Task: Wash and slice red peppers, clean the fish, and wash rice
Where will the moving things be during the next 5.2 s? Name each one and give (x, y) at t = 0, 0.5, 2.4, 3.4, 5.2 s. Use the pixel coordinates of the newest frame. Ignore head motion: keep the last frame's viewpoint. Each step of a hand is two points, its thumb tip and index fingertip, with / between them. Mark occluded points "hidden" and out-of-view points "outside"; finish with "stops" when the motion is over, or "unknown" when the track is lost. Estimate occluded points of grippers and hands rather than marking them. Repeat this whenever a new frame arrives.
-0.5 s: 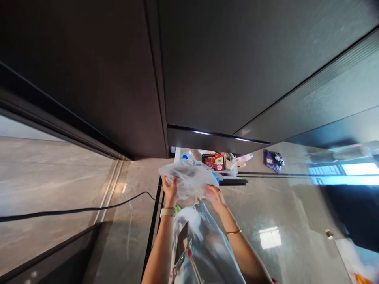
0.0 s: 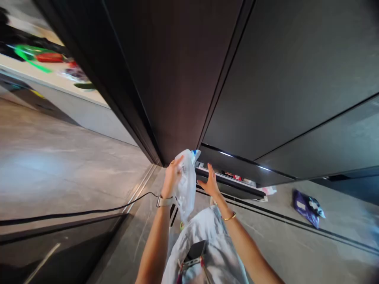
lower dark freezer drawer: (230, 186) (228, 177) hidden hidden hidden
clear plastic bag: (185, 183) (152, 172) outside hidden hidden
blue-printed plastic fish package: (195, 156) (184, 162) (36, 113) outside hidden
left hand: (180, 169)/(184, 158) (154, 155)/(161, 150) outside unknown
right hand: (198, 180)/(207, 165) (170, 160)/(168, 154) outside outside unknown

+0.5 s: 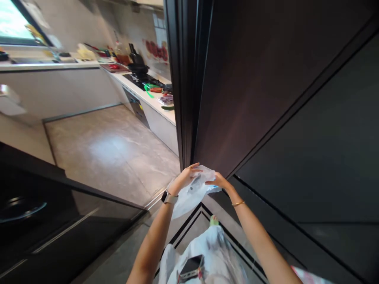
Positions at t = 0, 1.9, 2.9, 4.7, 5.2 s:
clear plastic bag: (191, 189) (47, 66) (6, 46) outside outside
whole frozen fish: hidden (36, 64) outside outside outside
blue-printed plastic fish package: (212, 186) (137, 118) (107, 93) hidden outside
left hand: (196, 175)/(203, 172) (40, 72)/(30, 71) outside outside outside
right hand: (206, 184)/(205, 176) (131, 92)/(134, 95) (99, 71)/(102, 75) unknown

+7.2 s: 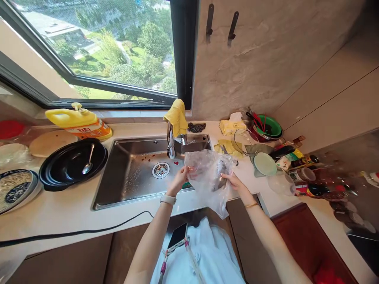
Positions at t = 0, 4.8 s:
clear plastic bag: (208, 178) (228, 156)
whole frozen fish: (217, 175) (228, 169)
chrome faucet with lever handle: (172, 138) (181, 139)
left hand: (190, 164)/(192, 169) (196, 148)/(197, 143)
right hand: (220, 175)/(220, 169) (235, 174)/(234, 171)

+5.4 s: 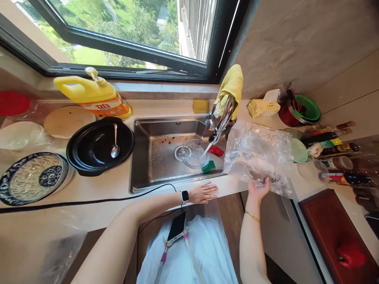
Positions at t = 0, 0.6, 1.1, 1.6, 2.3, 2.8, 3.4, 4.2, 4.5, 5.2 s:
clear plastic bag: (259, 156) (231, 164) (206, 170) (188, 171) (181, 162) (183, 159) (171, 157) (129, 145) (131, 147) (135, 164)
whole frozen fish: (258, 167) (235, 168) (216, 169) (201, 166) (192, 158) (192, 158) (190, 160) (190, 155) hidden hidden
left hand: (209, 204)/(218, 199) (189, 136)/(193, 140) (209, 180)/(206, 168) (202, 174)/(202, 163) (198, 161)/(199, 156) (192, 165)/(194, 163) (181, 155)/(187, 152) (131, 157)/(139, 144) (132, 163)/(141, 152) (106, 214)/(110, 195)

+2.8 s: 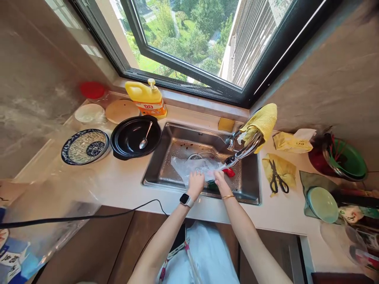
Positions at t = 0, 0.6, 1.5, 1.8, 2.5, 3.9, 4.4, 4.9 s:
clear plastic bag: (194, 169) (186, 165) (158, 146) (158, 148) (155, 161) (40, 225) (12, 242) (22, 234)
whole frozen fish: (203, 170) (201, 173) (202, 167) hidden hidden (168, 187) stops
blue-printed plastic fish package: (41, 229) (41, 229) (41, 229) (41, 229) (41, 229) outside outside outside
left hand: (201, 178)/(203, 177) (195, 167)/(200, 166) (155, 156)/(165, 147) (154, 161)/(164, 154) (119, 196)/(128, 180) outside/(45, 271) outside (27, 278)/(19, 261)
right hand: (211, 171)/(214, 170) (210, 182)/(208, 180) (217, 162)/(215, 157) unknown

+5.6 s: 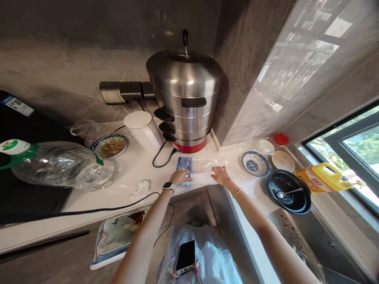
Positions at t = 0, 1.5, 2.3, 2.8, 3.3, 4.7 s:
clear plastic bag: (204, 170) (204, 176) (203, 179) (207, 178) (207, 181) (204, 180)
blue-printed plastic fish package: (192, 170) (193, 177) (195, 181) (197, 179) (195, 181) (193, 180)
left hand: (192, 180)/(188, 176) (200, 186)/(196, 177) (195, 183)/(190, 176) (195, 182)/(200, 177) (194, 190)/(203, 183) (206, 186)/(208, 180)
right hand: (212, 175)/(211, 171) (212, 184)/(211, 173) (211, 180)/(212, 171) (219, 180)/(215, 177) (225, 183)/(224, 184) unknown

